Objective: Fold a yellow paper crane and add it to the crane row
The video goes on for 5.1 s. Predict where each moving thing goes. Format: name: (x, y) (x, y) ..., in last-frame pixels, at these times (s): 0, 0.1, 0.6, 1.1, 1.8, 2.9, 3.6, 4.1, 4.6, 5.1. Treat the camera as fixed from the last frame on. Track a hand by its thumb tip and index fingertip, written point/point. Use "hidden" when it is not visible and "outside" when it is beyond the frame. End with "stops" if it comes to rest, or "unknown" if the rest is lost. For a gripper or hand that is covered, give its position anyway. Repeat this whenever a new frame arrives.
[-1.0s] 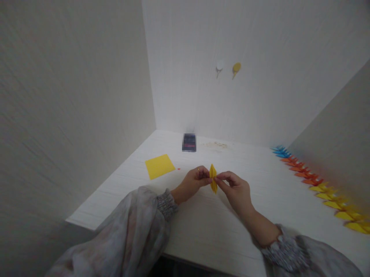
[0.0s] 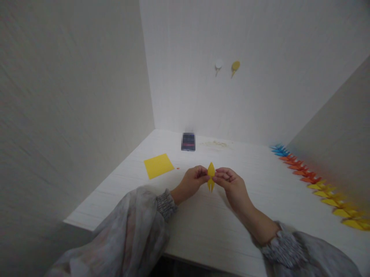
left hand: (212, 178)/(209, 176) (213, 178)/(209, 176) (212, 178)/(209, 176) (211, 178)/(208, 180) (213, 177)/(208, 169) (213, 181)/(212, 179) (213, 181)/(203, 170) (212, 179)/(206, 169) (212, 175)/(212, 175) (212, 177)/(212, 173)
right hand: (214, 178)/(218, 171) (214, 178)/(217, 171) (213, 176)/(217, 171) (212, 178)/(215, 174) (215, 176)/(216, 173) (216, 181)/(215, 179) (213, 180)/(219, 172) (213, 180)/(216, 173) stops

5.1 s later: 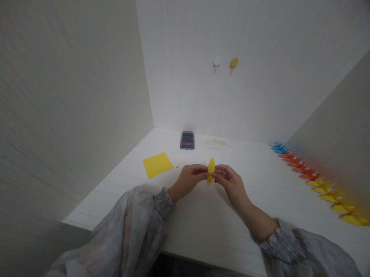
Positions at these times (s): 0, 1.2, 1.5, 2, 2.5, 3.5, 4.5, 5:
yellow paper crane: (211, 172) (210, 179) (209, 179) (210, 180) (212, 172) (212, 175) (213, 187) (211, 171)
left hand: (211, 175)/(211, 171) (211, 177)/(208, 172) (211, 177)/(206, 169) (211, 174)/(206, 166) (211, 173)/(209, 168) (211, 175)/(210, 170) (213, 179)/(210, 179) (207, 167)/(204, 170)
right hand: (214, 174)/(214, 170) (214, 177)/(214, 172) (211, 177)/(210, 178) (212, 176)/(210, 176) (215, 173)/(213, 170) (213, 179)/(214, 174) (212, 179)/(212, 181) (210, 175)/(214, 167)

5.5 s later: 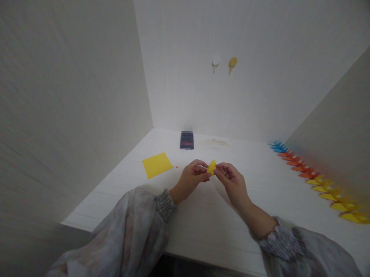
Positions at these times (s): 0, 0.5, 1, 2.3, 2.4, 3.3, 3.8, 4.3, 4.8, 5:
left hand: (213, 174)/(207, 168) (213, 177)/(209, 169) (211, 175)/(209, 169) (214, 176)/(207, 167) (213, 176)/(207, 167) (209, 171)/(208, 170) (215, 176)/(218, 176) (211, 172)/(205, 166) (212, 174)/(208, 168) (212, 174)/(209, 168)

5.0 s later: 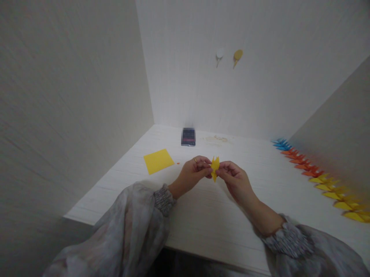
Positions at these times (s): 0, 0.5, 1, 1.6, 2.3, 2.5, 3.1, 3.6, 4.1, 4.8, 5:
yellow paper crane: (215, 168) (215, 170) (216, 170) (214, 170) (213, 171) (212, 173) (212, 173) (211, 177) (210, 179) stops
left hand: (214, 170)/(211, 164) (214, 174)/(213, 166) (214, 173)/(214, 171) (215, 175)/(208, 166) (214, 174)/(207, 163) (214, 174)/(205, 163) (215, 175)/(207, 160) (216, 176)/(207, 163) (217, 179)/(211, 175) (217, 179)/(211, 176) (217, 181)/(211, 171)
right hand: (217, 172)/(218, 168) (218, 175)/(218, 169) (220, 175)/(219, 173) (217, 173)/(219, 166) (217, 173)/(220, 165) (217, 174)/(222, 164) (216, 175)/(222, 167) (219, 173)/(218, 171) (214, 175)/(213, 176) (215, 175)/(215, 177) (215, 175)/(216, 178)

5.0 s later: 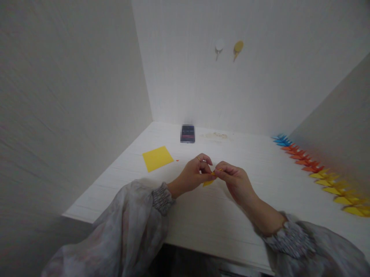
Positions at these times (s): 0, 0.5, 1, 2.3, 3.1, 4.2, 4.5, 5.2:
yellow paper crane: (210, 178) (211, 179) (210, 179) (207, 170) (212, 170) (210, 168) (216, 165) (215, 169)
left hand: (218, 177)/(212, 168) (218, 177)/(212, 171) (218, 178)/(210, 167) (213, 169)/(200, 161) (213, 169)/(206, 158) (213, 167)/(203, 160) (215, 168)/(211, 163) (215, 171)/(214, 168)
right hand: (216, 171)/(216, 175) (218, 170)/(219, 174) (216, 169)/(217, 175) (215, 168)/(216, 176) (214, 173)/(215, 176) (210, 174)/(213, 180) (215, 171)/(220, 177) (222, 165)/(219, 159)

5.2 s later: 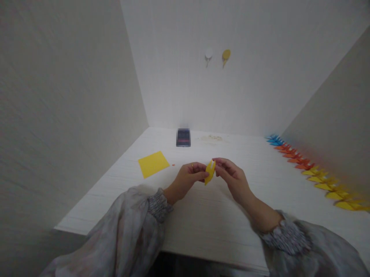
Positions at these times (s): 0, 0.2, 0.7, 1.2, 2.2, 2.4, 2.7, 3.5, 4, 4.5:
yellow paper crane: (210, 172) (209, 173) (209, 178) (207, 180) (205, 177) (205, 177) (204, 177) (203, 179) (203, 178) (208, 172)
left hand: (210, 174)/(209, 171) (210, 174)/(209, 173) (213, 178)/(210, 179) (214, 179)/(213, 177) (212, 173)/(210, 174) stops
right hand: (216, 167)/(214, 161) (215, 171)/(212, 165) (217, 174)/(216, 173) (218, 175)/(215, 174) (216, 174)/(213, 173) (216, 174)/(213, 174) (216, 174)/(212, 174) (216, 176)/(210, 175) (216, 174)/(211, 174) (212, 171)/(212, 177)

